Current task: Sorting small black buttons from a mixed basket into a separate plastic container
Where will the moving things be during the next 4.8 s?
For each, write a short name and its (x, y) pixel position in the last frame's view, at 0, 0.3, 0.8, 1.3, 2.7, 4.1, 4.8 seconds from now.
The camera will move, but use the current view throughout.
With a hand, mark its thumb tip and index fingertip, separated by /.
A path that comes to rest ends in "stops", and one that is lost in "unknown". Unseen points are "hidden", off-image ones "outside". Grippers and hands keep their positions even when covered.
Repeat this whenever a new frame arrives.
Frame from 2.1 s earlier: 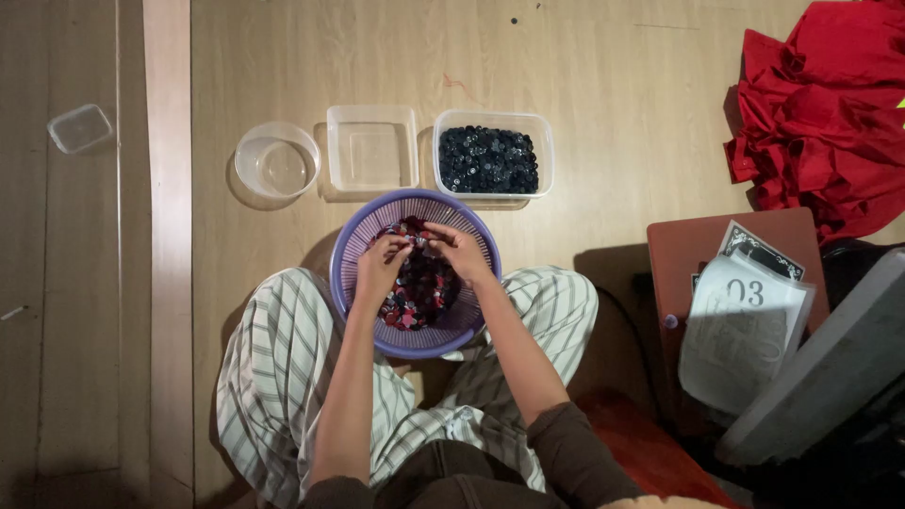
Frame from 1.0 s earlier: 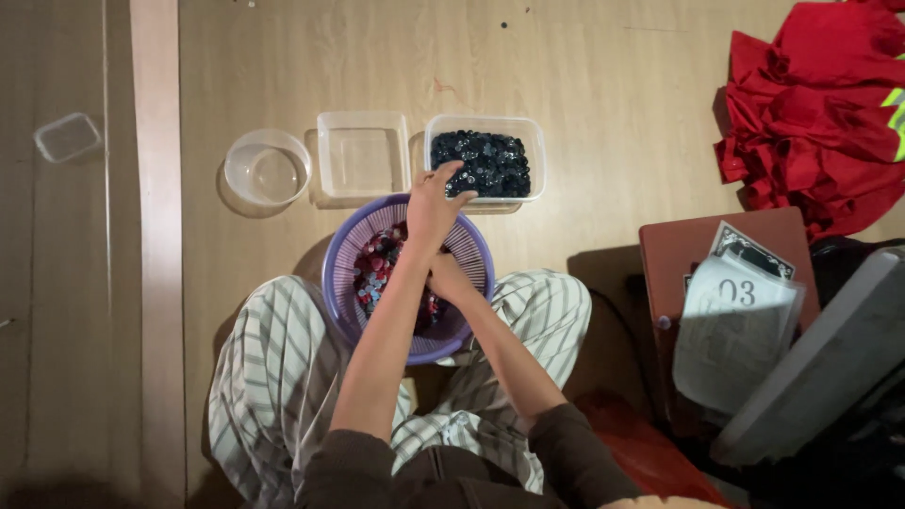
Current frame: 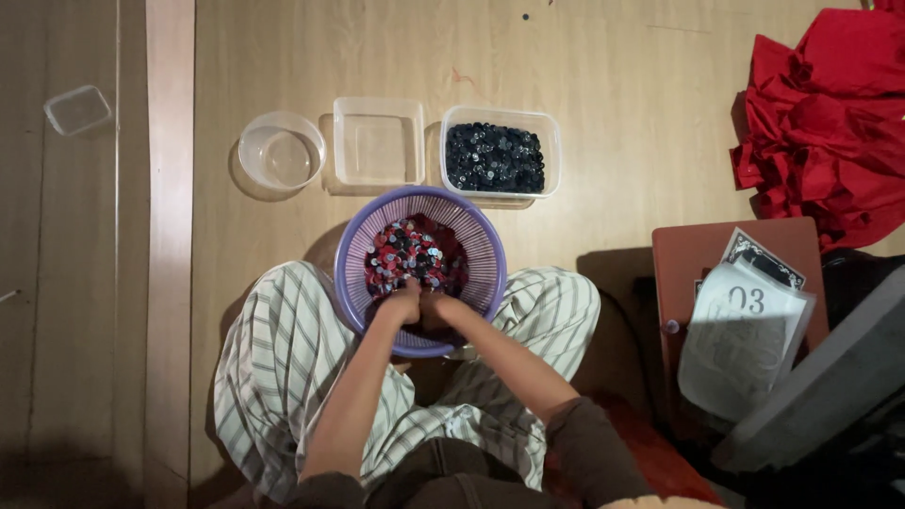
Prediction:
left hand: (411, 323)/(410, 281) (401, 250)/(387, 237) (387, 255)/(388, 247) (402, 286)/(402, 269) (396, 255)/(401, 255) (402, 236)/(398, 233) (407, 236)/(404, 233)
right hand: (422, 307)/(422, 296) (420, 264)/(417, 246) (444, 249)/(444, 232) (414, 254)/(410, 249) (424, 253)/(418, 248) (422, 239)/(418, 232) (432, 244)/(429, 241)

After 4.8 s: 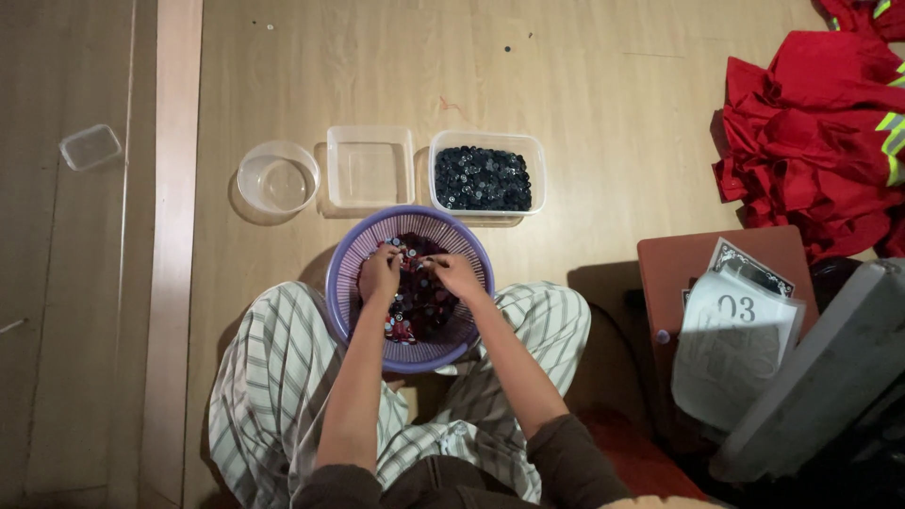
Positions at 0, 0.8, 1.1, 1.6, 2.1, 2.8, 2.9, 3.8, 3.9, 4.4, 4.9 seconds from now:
small black button: (399, 254) (409, 249) (451, 187) hidden hidden hidden hidden hidden hidden hidden hidden
small black button: hidden hidden hidden hidden hidden hidden hidden (424, 249) (434, 230) hidden hidden
left hand: (401, 256)/(398, 254) (405, 245)/(404, 243) (459, 192)/(456, 182) (391, 276)/(392, 276) (390, 277)/(389, 275) (458, 198)/(445, 174) (460, 201)/(450, 175) (437, 332)/(418, 319) (449, 337)/(434, 331) (384, 294)/(385, 287) (384, 277)/(388, 279)
right hand: (423, 261)/(420, 259) (498, 180)/(468, 189) (432, 233)/(425, 244) (428, 272)/(426, 265) (428, 262)/(426, 261) (429, 250)/(431, 246) (414, 268)/(419, 265) (421, 260)/(424, 254) (430, 235)/(431, 230) (471, 208)/(472, 195) (421, 244)/(419, 235)

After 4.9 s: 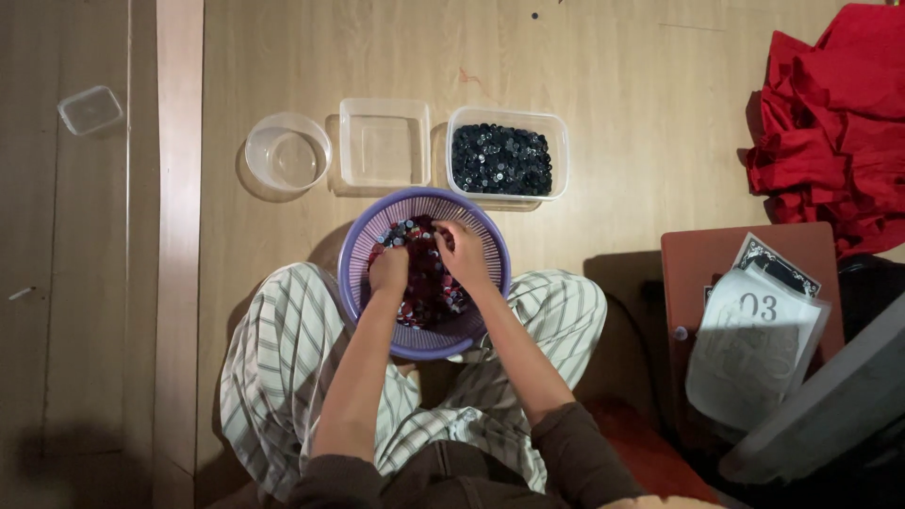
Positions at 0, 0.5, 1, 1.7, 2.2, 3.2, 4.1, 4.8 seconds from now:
left hand: (395, 261)/(398, 262) (414, 250)/(416, 240) (423, 254)/(428, 243) (432, 220)/(445, 214) (418, 295)/(411, 252) (390, 236)/(382, 230) (411, 254)/(414, 246) (419, 241)/(416, 236)
right hand: (436, 231)/(434, 221) (422, 249)/(421, 242) (427, 273)/(427, 266) (428, 264)/(430, 256) (437, 282)/(414, 267) (442, 242)/(449, 229) (433, 256)/(432, 246) (431, 251)/(430, 237)

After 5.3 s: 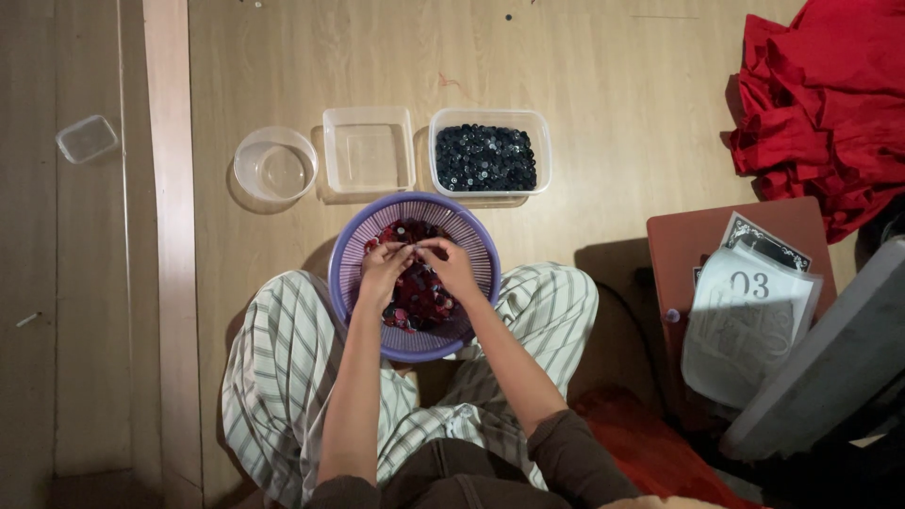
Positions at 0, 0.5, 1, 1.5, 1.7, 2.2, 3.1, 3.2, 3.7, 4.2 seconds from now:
small black button: (416, 247) (419, 247) (430, 234) hidden hidden hidden hidden hidden hidden hidden
left hand: (412, 247)/(406, 246) (414, 250)/(416, 245) (375, 242)/(379, 234) (374, 256)/(379, 247) (388, 266)/(387, 255) (418, 325)/(415, 292) (391, 257)/(380, 240) (387, 256)/(380, 240) (403, 273)/(406, 258) (408, 268)/(414, 264)
right hand: (419, 248)/(417, 240) (418, 250)/(418, 240) (428, 235)/(428, 231) (486, 179)/(486, 167) (432, 228)/(429, 219) (405, 289)/(417, 288) (440, 241)/(435, 226) (440, 248)/(431, 230) (424, 268)/(414, 259) (424, 267)/(422, 265)

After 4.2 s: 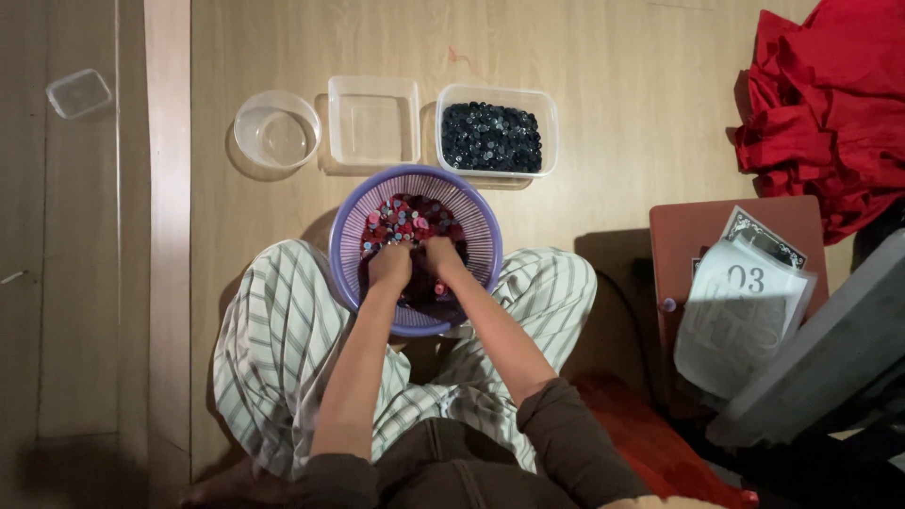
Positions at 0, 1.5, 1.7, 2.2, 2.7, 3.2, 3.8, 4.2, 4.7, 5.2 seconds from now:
small black button: hidden hidden hidden hidden hidden hidden hidden (411, 220) (466, 158) hidden
left hand: (408, 253)/(414, 249) (399, 235)/(397, 230) (409, 247)/(404, 237) (408, 252)/(412, 252) (412, 255)/(413, 258) (428, 266)/(424, 256) (415, 247)/(420, 244) (409, 221)/(410, 216) (475, 170)/(465, 145) (393, 262)/(386, 259)
right hand: (423, 253)/(421, 251) (440, 215)/(438, 216) (439, 213)/(435, 211) (445, 216)/(437, 211) (443, 214)/(436, 209) (493, 146)/(490, 139) (448, 247)/(441, 242) (435, 273)/(434, 271) (429, 269)/(428, 265) (417, 262)/(409, 255)

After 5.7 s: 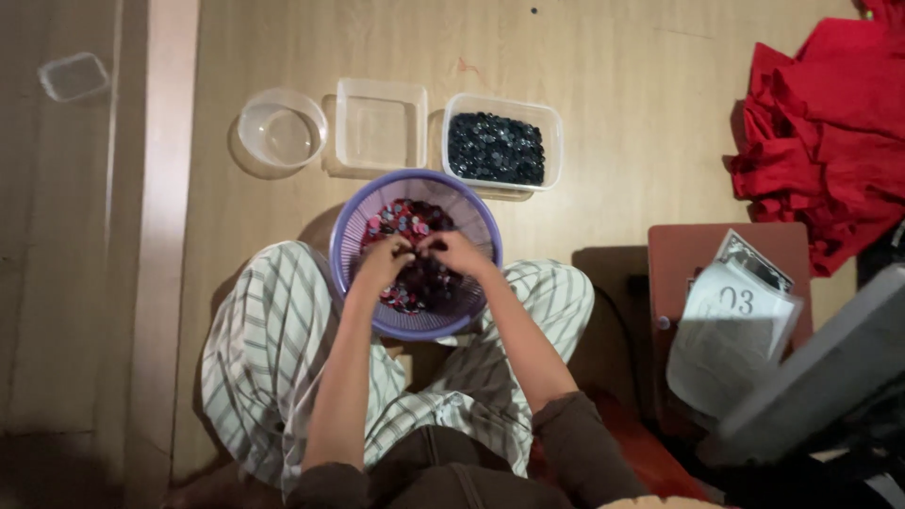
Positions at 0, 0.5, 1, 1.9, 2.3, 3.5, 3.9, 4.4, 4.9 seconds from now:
left hand: (414, 257)/(413, 246) (416, 246)/(421, 232) (425, 252)/(425, 234) (398, 239)/(395, 239) (414, 316)/(404, 281) (390, 233)/(390, 229) (404, 238)/(399, 233) (422, 243)/(419, 235) (450, 183)/(444, 176)
right hand: (428, 252)/(419, 245) (435, 240)/(430, 229) (438, 241)/(431, 226) (435, 257)/(436, 244) (411, 321)/(415, 288) (423, 248)/(425, 236) (424, 239)/(424, 233) (486, 173)/(493, 159) (436, 226)/(435, 219)

